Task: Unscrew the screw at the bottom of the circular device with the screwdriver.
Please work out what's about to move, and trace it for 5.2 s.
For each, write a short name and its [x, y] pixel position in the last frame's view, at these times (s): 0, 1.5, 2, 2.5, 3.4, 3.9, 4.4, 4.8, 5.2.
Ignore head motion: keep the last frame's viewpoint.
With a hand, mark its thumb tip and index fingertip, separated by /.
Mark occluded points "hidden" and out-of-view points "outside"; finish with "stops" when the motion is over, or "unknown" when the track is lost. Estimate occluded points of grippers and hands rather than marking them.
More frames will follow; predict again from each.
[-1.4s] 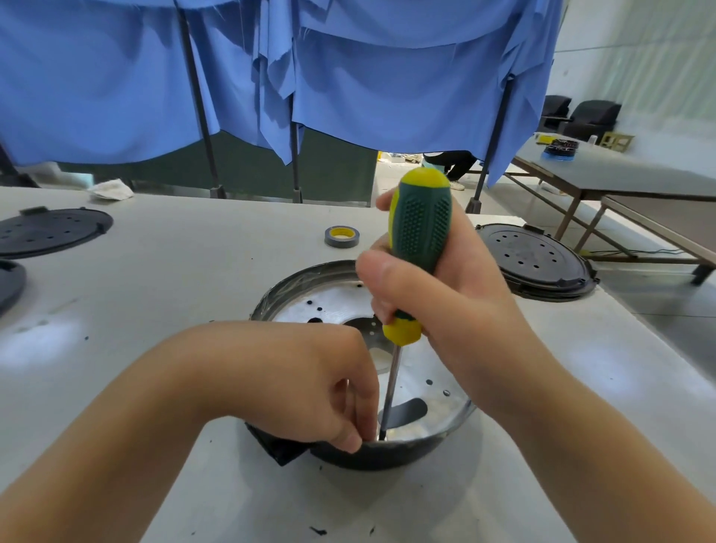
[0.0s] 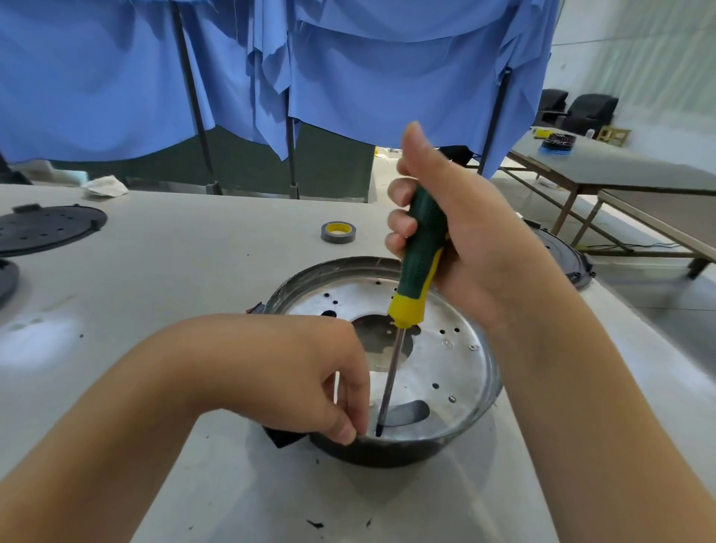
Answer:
green and yellow screwdriver: [412, 287] [425, 303] [410, 276] [428, 296] [425, 295] [436, 300] [436, 310] [412, 302] [428, 292]
left hand: [368, 441]/[379, 439] [410, 384]/[433, 378] [400, 360]/[420, 351] [413, 372]/[437, 369] [406, 372]/[430, 372] [416, 385]/[424, 381] [422, 390]/[410, 387] [420, 389]/[427, 388] [404, 386]/[417, 384]
right hand: [403, 135]/[400, 182] [463, 125]/[421, 203] [375, 282]/[380, 261] [385, 346]/[412, 322] [434, 315]/[407, 300] [411, 343]/[422, 323] [389, 369]/[420, 332] [400, 361]/[421, 315] [406, 342]/[416, 304]

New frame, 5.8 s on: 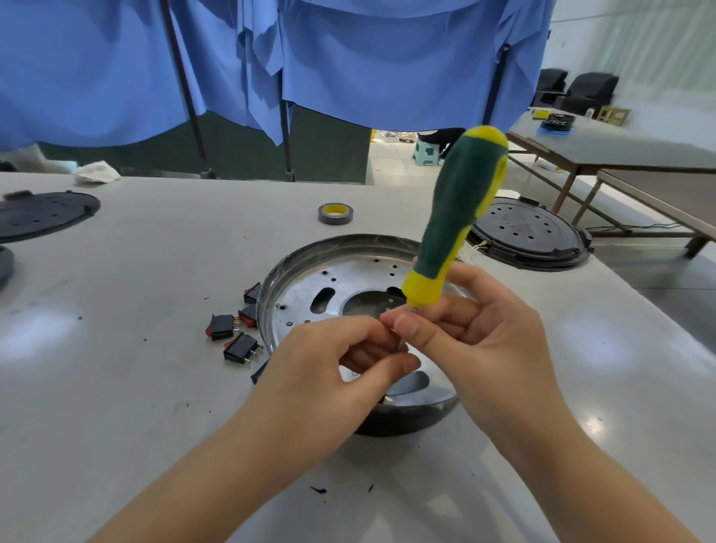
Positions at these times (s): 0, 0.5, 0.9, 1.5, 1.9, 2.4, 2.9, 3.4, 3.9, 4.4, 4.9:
green and yellow screwdriver: [432, 263] [428, 263] [439, 266] [433, 262] [421, 262] [424, 263] [413, 259] [412, 265] [417, 258] [393, 260] [397, 261]
left hand: [418, 358]/[414, 358] [403, 357]/[413, 357] [415, 361]/[409, 358] [425, 359]/[404, 351] [398, 356]/[422, 351] [414, 365]/[406, 356] [400, 360]/[409, 357] [412, 367]/[402, 360] [408, 363]/[401, 360] [416, 367]/[387, 357] [413, 356]/[407, 347]
right hand: [403, 322]/[414, 264] [410, 318]/[403, 269] [395, 323]/[400, 288] [410, 317]/[410, 274] [402, 317]/[389, 281] [387, 330]/[398, 300] [392, 325]/[390, 289] [378, 337]/[386, 313] [395, 324]/[384, 295] [387, 260]/[389, 216] [367, 245]/[356, 218]

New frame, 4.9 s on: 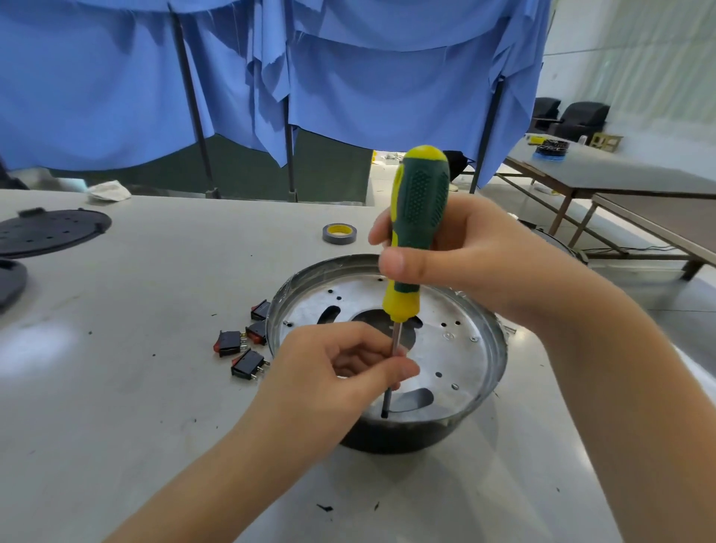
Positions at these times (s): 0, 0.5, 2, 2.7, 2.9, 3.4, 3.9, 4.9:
green and yellow screwdriver: [405, 280] [405, 274] [360, 305] [345, 312] stops
left hand: [420, 371]/[414, 362] [399, 365]/[407, 353] [366, 288]/[368, 317] [356, 318]/[345, 329] [351, 314]/[341, 328] [353, 318]/[336, 335] [352, 319]/[335, 333] [355, 312]/[336, 335]
right hand: [379, 265]/[368, 240] [399, 260]/[371, 204] [341, 264]/[367, 212] [391, 386]/[371, 414] [380, 393]/[370, 415] [382, 390]/[374, 409] [377, 394]/[374, 412] [378, 399]/[374, 414]

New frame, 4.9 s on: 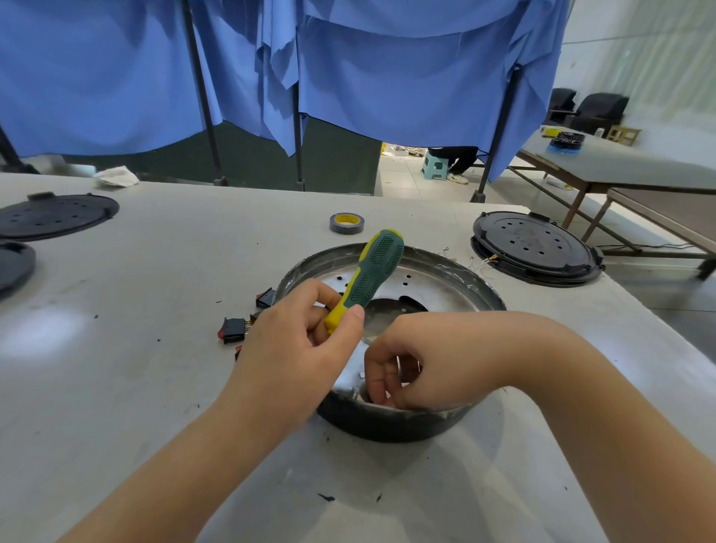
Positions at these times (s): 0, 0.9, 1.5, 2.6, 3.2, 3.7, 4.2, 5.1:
green and yellow screwdriver: [348, 306] [347, 309] [347, 303] [406, 255] [406, 260] [394, 261] [394, 259] [398, 265]
left hand: [361, 302]/[341, 324] [358, 310]/[342, 326] [358, 301]/[346, 317] [366, 326]/[387, 374] [374, 324]/[386, 370] [411, 360]/[408, 362] [418, 354]/[405, 358] [406, 360]/[413, 360]
right hand: [382, 391]/[379, 406] [379, 384]/[375, 402] [348, 326]/[360, 325] [404, 233]/[380, 242] [412, 241]/[377, 243] [409, 250]/[368, 218] [391, 269]/[362, 209] [394, 284]/[360, 229]

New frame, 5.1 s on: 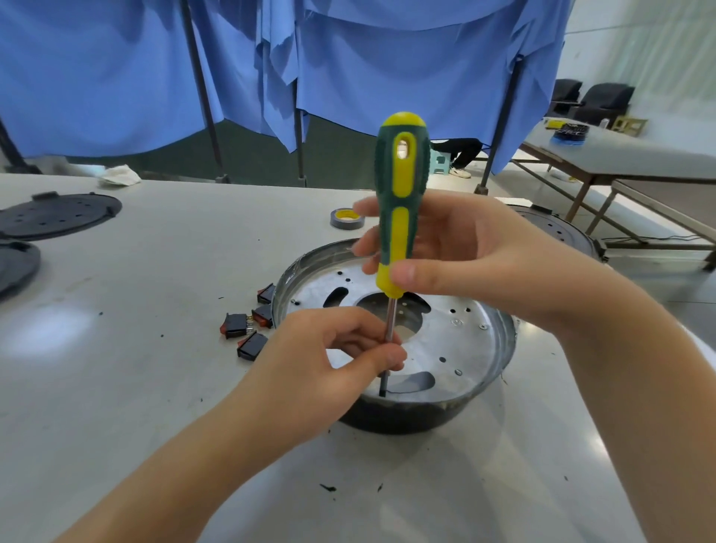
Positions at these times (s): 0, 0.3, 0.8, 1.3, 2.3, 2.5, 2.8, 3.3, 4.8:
green and yellow screwdriver: [395, 257] [394, 254] [395, 255] [393, 256] [389, 254] [394, 257] [384, 257] [390, 251] [434, 314]
left hand: [404, 352]/[411, 352] [410, 354]/[407, 348] [413, 357]/[401, 354] [410, 357]/[401, 358] [391, 345]/[410, 341] [405, 357]/[403, 356] [414, 353]/[394, 348] [413, 340]/[404, 343] [394, 396]/[396, 388]
right hand: [390, 277]/[356, 222] [390, 271]/[364, 230] [377, 270]/[362, 229] [374, 278]/[354, 233] [398, 272]/[358, 219] [378, 278]/[353, 224] [392, 273]/[354, 221] [385, 266]/[363, 226] [400, 319]/[413, 321]

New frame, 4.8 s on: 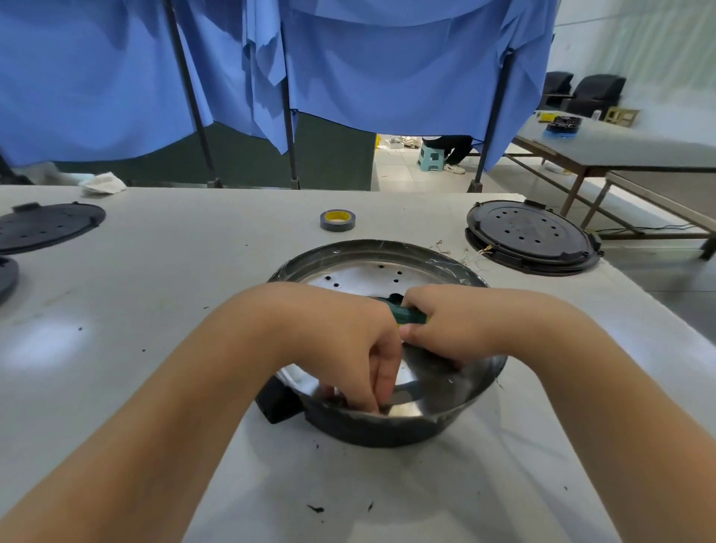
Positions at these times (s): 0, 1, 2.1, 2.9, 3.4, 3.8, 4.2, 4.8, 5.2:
green and yellow screwdriver: [425, 319] [420, 320] [420, 317] [424, 314] [455, 256] [454, 266] [467, 270] [535, 274] [530, 294]
round black device with perforated metal plate: [386, 338] [386, 338] [386, 338] [386, 338] [386, 338] [386, 338] [386, 338] [379, 338] [367, 327]
long silver screw: hidden hidden hidden hidden [404, 320] [404, 284] [465, 296] [535, 311] [528, 331]
left hand: [384, 409]/[385, 400] [385, 393]/[386, 404] [380, 404]/[376, 407] [367, 365]/[376, 372] [380, 327]/[390, 320] [390, 302]/[402, 300] [410, 288]/[430, 271] [492, 400]/[512, 333] [455, 386]/[500, 338]
right hand: [390, 325]/[404, 326] [388, 328]/[398, 323] [392, 335]/[400, 332] [386, 329]/[404, 330] [412, 278]/[418, 268] [398, 288]/[395, 279] [415, 295]/[416, 288] [503, 297]/[510, 292] [508, 318]/[523, 313]

